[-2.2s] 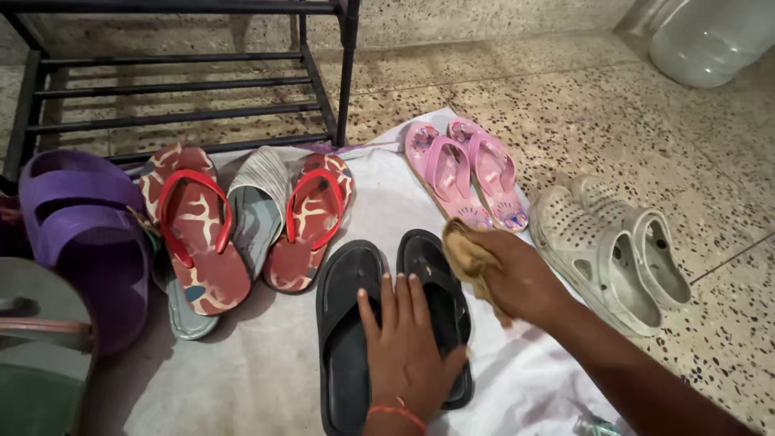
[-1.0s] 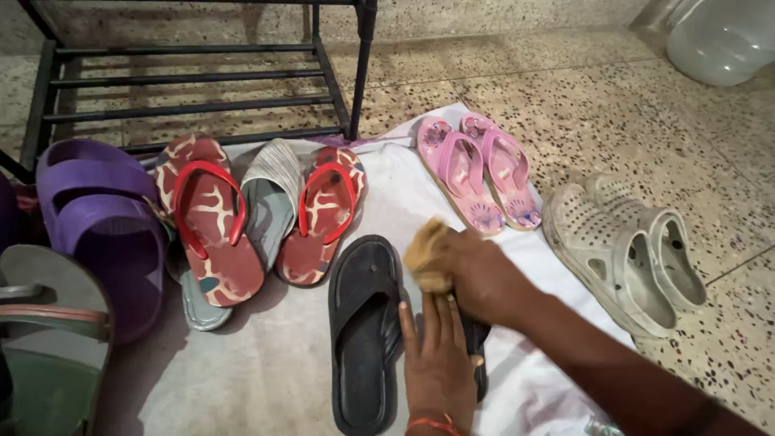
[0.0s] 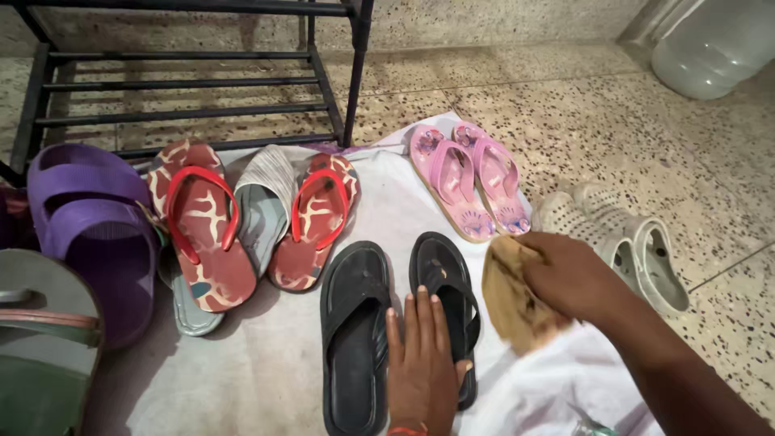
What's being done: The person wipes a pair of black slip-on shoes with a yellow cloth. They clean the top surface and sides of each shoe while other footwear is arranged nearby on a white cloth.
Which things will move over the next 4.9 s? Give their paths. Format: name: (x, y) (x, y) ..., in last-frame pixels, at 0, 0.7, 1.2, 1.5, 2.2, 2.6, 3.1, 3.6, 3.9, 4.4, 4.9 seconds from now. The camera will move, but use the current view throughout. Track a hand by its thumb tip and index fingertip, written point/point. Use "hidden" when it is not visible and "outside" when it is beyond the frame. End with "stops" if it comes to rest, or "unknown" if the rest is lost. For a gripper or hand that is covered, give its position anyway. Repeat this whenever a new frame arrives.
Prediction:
yellow cloth: (513, 297) (479, 327) (453, 350) (466, 412) (581, 246) (437, 219) (421, 323) (490, 220) (492, 247) (472, 340) (448, 198)
black flip-flop: (448, 309) (451, 300) (450, 302) (458, 325) (493, 331) (468, 354) (348, 302) (399, 343) (427, 369) (392, 317) (404, 336)
left hand: (471, 360)/(433, 292) (449, 282)/(439, 276) (449, 284)/(435, 260) (434, 300)/(431, 260) (422, 263)/(415, 239) (398, 275)/(409, 244) (318, 263)/(324, 238) (363, 265)/(382, 253) (385, 285)/(407, 258) (346, 251)/(371, 237) (362, 266)/(384, 249)
right hand: (516, 265)/(511, 256) (442, 353)/(429, 316) (476, 377)/(447, 345) (493, 427)/(461, 411) (599, 248)/(553, 218) (448, 226)/(423, 188) (455, 359)/(419, 348) (501, 223)/(459, 182) (496, 246)/(439, 189) (477, 341)/(443, 288) (483, 224)/(427, 169)

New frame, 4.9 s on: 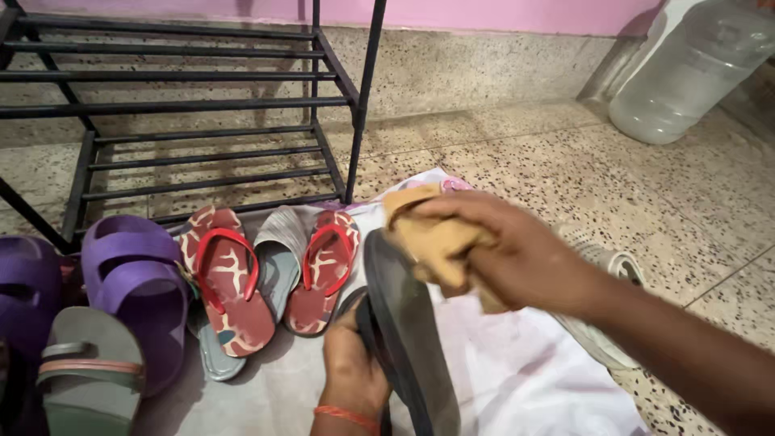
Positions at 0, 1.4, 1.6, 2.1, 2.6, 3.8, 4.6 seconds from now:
yellow cloth: (436, 240) (429, 242) (427, 332) (426, 264) (430, 400) (435, 270) (460, 391)
black flip-flop: (407, 337) (399, 341) (388, 333) (402, 349) (377, 323) (420, 341) (390, 321)
left hand: (370, 302)/(388, 286) (365, 304)/(388, 291) (357, 301)/(382, 288) (365, 303)/(387, 287) (339, 288)/(362, 275) (383, 306)/(394, 283) (339, 293)/(346, 283)
right hand: (465, 259)/(418, 219) (480, 268)/(434, 231) (457, 357)/(423, 334) (466, 271)/(433, 196) outside/(459, 429) (458, 289)/(437, 238) (491, 416)/(476, 401)

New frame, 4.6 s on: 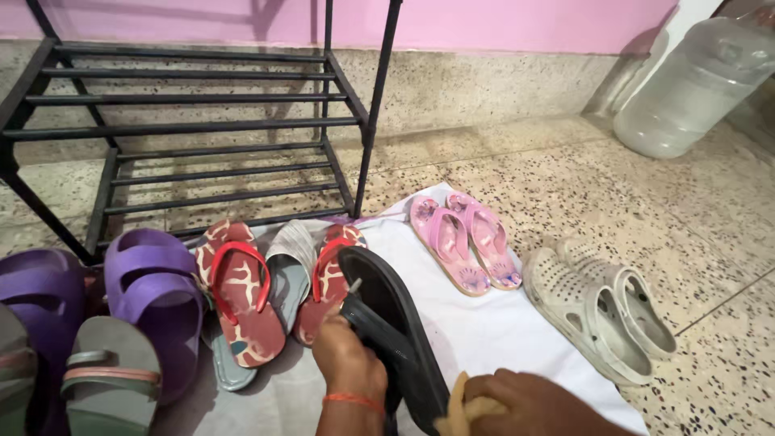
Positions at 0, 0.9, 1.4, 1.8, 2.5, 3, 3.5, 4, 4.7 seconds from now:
yellow cloth: (463, 408) (491, 296) (487, 407) (519, 362) (506, 333) (454, 340) (457, 330) (401, 316) (437, 304)
black flip-flop: (394, 337) (453, 349) (414, 336) (442, 335) (457, 317) (418, 349) stops
black flip-flop: (350, 366) (350, 366) (350, 366) (350, 366) (350, 366) (378, 360) (380, 361) (399, 378) (372, 364)
left hand: (343, 309)/(350, 298) (395, 324)/(418, 304) (364, 309)/(377, 279) (390, 316)/(394, 289) (413, 295)/(404, 287) (393, 355)/(375, 333) (371, 366)/(373, 329) (360, 341)/(365, 304) (342, 321)/(366, 309)
right hand: (494, 433)/(479, 418) (492, 284)/(458, 263) (493, 414)/(469, 407) (530, 356)/(520, 353) (520, 340)/(498, 316) (455, 356)/(456, 338) (457, 330)/(450, 318) (436, 332)/(394, 296) (472, 322)/(426, 296)

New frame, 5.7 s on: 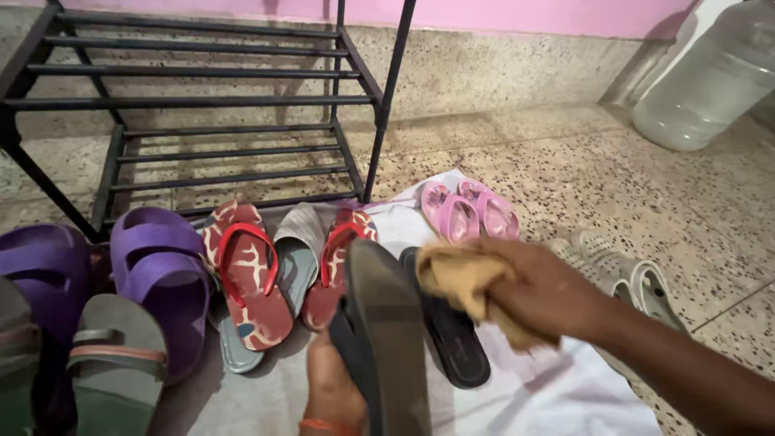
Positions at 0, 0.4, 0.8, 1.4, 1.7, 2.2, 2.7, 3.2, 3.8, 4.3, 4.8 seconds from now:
yellow cloth: (466, 281) (403, 364) (447, 286) (465, 398) (414, 256) (441, 259) (429, 389) (406, 338) (439, 395) (446, 394) (486, 333)
black flip-flop: (385, 342) (390, 311) (388, 340) (370, 328) (411, 345) (398, 340) (373, 317) (366, 309) (377, 321) (379, 320) (390, 330)
left hand: (335, 308)/(363, 293) (354, 306)/(384, 295) (339, 305)/(367, 290) (313, 292)/(347, 276) (367, 299)/(393, 284) (346, 299)/(373, 282) (316, 289)/(346, 266) (318, 288)/(345, 271) (315, 284)/(332, 262) (317, 288)/(334, 261) (323, 288)/(342, 267)
right hand: (504, 290)/(474, 274) (419, 377)/(384, 341) (477, 298)/(441, 274) (482, 394)/(458, 396) (440, 281)/(405, 242) (481, 291)/(434, 266) (456, 420)/(422, 393) (438, 367)/(415, 330) outside outside/(462, 432) (526, 351)/(489, 330)

